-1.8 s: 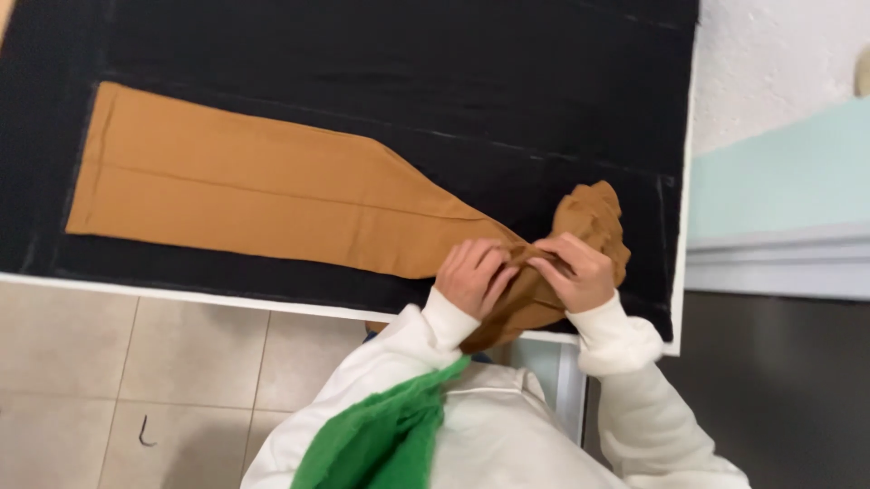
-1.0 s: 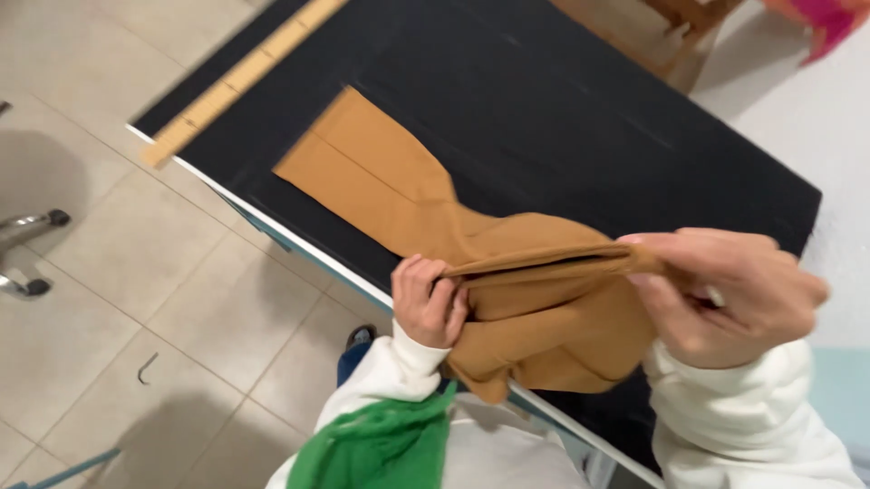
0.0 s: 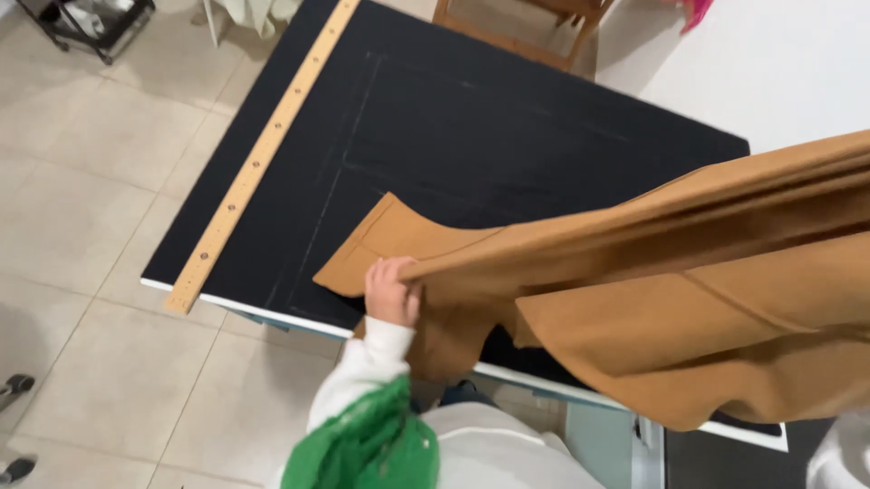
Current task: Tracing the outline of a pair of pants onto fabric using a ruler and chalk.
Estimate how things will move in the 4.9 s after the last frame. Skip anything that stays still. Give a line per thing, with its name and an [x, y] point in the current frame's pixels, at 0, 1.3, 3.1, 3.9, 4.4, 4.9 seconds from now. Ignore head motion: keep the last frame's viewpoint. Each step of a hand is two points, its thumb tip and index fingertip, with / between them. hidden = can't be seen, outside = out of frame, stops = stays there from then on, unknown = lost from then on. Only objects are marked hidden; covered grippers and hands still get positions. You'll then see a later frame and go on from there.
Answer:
tan brown pants: [612, 278] [603, 358] [490, 290] [505, 296] [489, 294] [490, 295]
left hand: [415, 287]/[412, 276] [250, 289]/[240, 265] [261, 244]/[245, 222] [304, 317]/[272, 313] [308, 316]/[293, 306] [319, 305]/[284, 303]
right hand: [781, 219]/[786, 215] [853, 288]/[861, 286] [710, 360]/[722, 356] [756, 321]/[753, 315] unknown

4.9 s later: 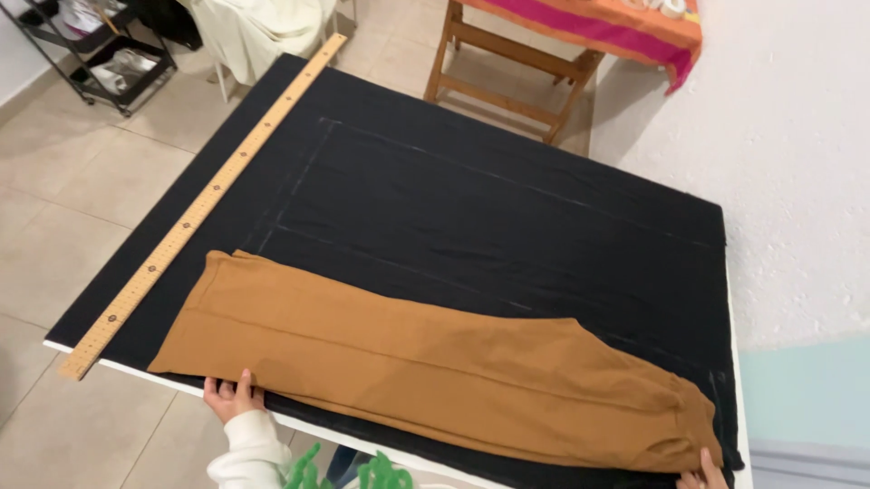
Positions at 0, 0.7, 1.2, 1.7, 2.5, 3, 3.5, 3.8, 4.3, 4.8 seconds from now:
tan brown pants: [435, 367] [442, 356] [438, 304] [493, 170] [491, 224] [500, 202] [491, 220] [505, 218] [489, 222] [489, 222]
left hand: [248, 371]/[213, 367] [217, 340]/[216, 332] [181, 178]/[178, 166] [282, 145]/[280, 136] [282, 199]/[277, 194] unknown
right hand: [708, 440]/[691, 431] [714, 421]/[698, 442] unknown

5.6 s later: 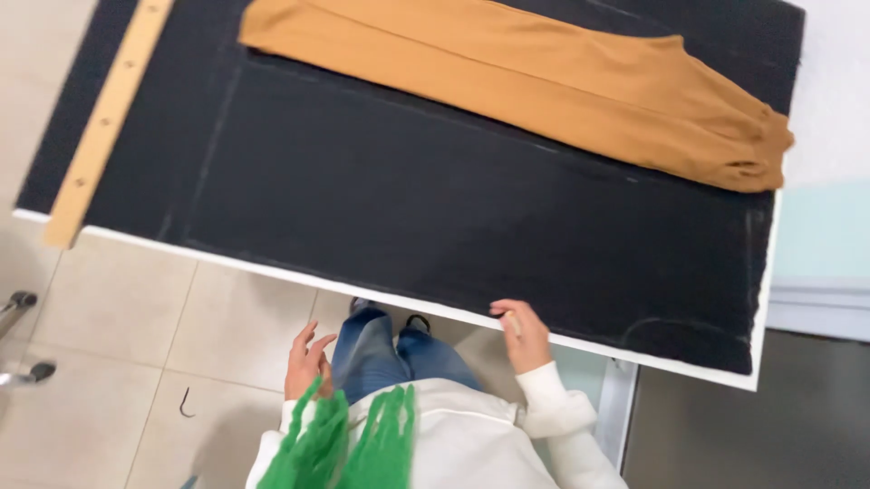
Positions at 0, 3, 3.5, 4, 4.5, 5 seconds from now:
left hand: [323, 361]/[337, 339] outside outside outside outside outside

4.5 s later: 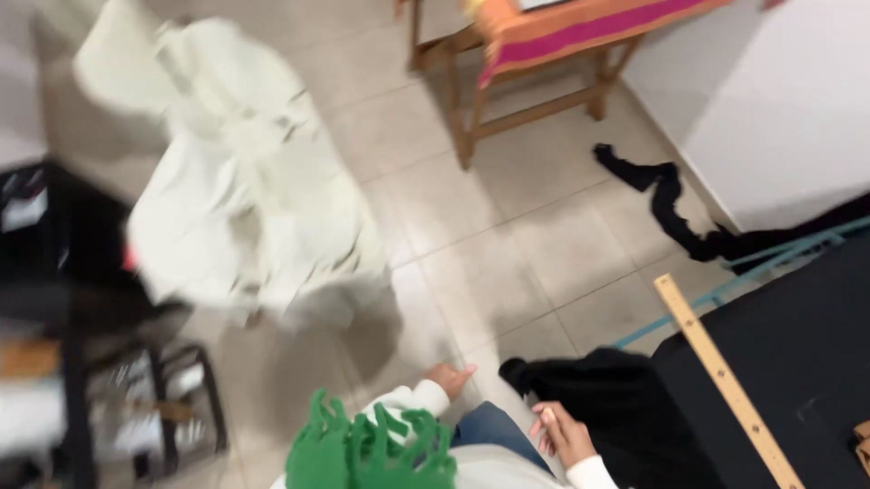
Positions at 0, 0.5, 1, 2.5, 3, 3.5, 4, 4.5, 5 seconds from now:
tan brown pants: [863, 446] [863, 446] [863, 446] outside [867, 387] outside outside outside [832, 407]
small cream tailor's chalk: [548, 416] hidden hidden [854, 351] stops
left hand: [478, 368]/[461, 388] [565, 258]/[552, 278] [608, 201]/[590, 214] outside outside outside outside outside outside
right hand: [547, 412]/[536, 411] [528, 250]/[523, 246] [589, 140]/[588, 139] outside outside outside outside outside outside

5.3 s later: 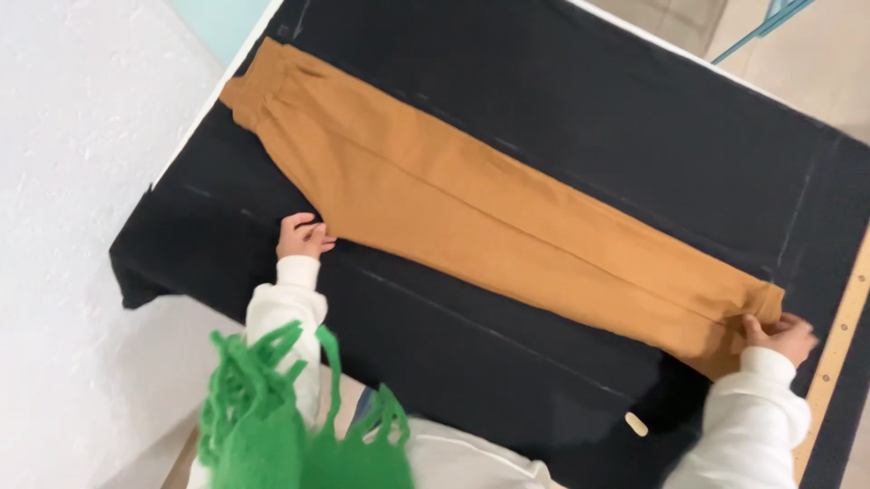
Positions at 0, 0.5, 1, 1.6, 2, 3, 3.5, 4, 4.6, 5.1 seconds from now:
tan brown pants: [489, 217] [476, 216] [440, 181] [429, 169] [429, 174] [433, 212] [464, 211] [476, 211] [493, 219] [517, 226]
left hand: [318, 226]/[308, 217] [280, 125]/[235, 125] [261, 110]/[217, 79] [259, 122]/[230, 103] [268, 114]/[229, 83] [331, 103]/[326, 98] [396, 128]/[395, 116] [440, 134]/[434, 125] [526, 182]/[524, 171] [548, 207]/[556, 194]
right hand: [736, 318]/[765, 319] [473, 146]/[483, 124] [348, 103]/[356, 80] [306, 77]/[318, 69] [306, 73]/[307, 61] [716, 330]/[747, 318] [753, 296]/[776, 295] [777, 303]/[783, 307] [749, 363]/[750, 371] [749, 366]/[761, 352]

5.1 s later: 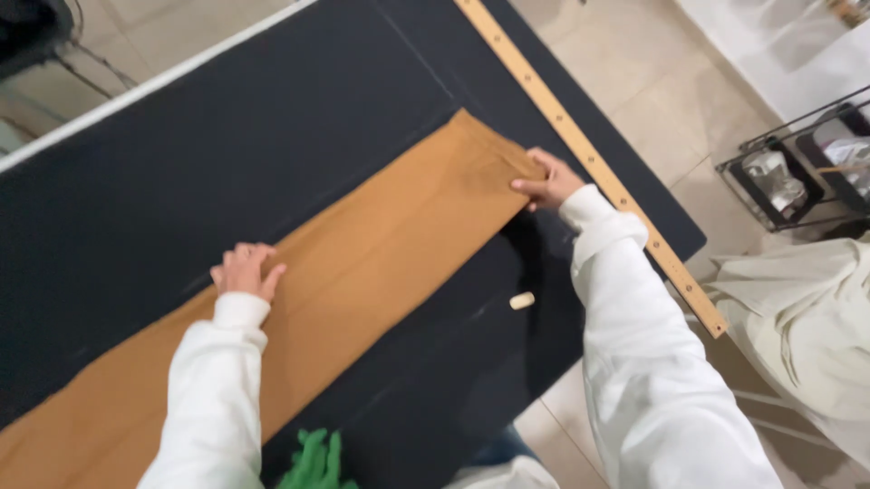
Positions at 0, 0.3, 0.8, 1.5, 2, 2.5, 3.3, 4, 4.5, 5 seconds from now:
tan brown pants: [272, 326] [231, 347] [328, 278] [363, 223] [322, 278] [317, 279] [324, 254] [315, 269] [238, 350] [213, 379]
left hand: [284, 269]/[274, 255] [319, 244]/[307, 234] [449, 150]/[443, 138] [433, 61]/[431, 58] [446, 133]/[440, 132] [454, 147]/[434, 139] [449, 126]/[438, 126] [448, 131]/[438, 109] [365, 217]/[345, 207] [327, 204]/[317, 211]
right hand: [510, 188]/[507, 166] [513, 213]/[523, 191] [521, 212]/[521, 202] [542, 177]/[534, 178] [523, 214]/[532, 219] [512, 219]/[523, 201] [518, 191]/[532, 189] [514, 209]/[529, 214] [513, 215]/[527, 207] [412, 191]/[411, 156]

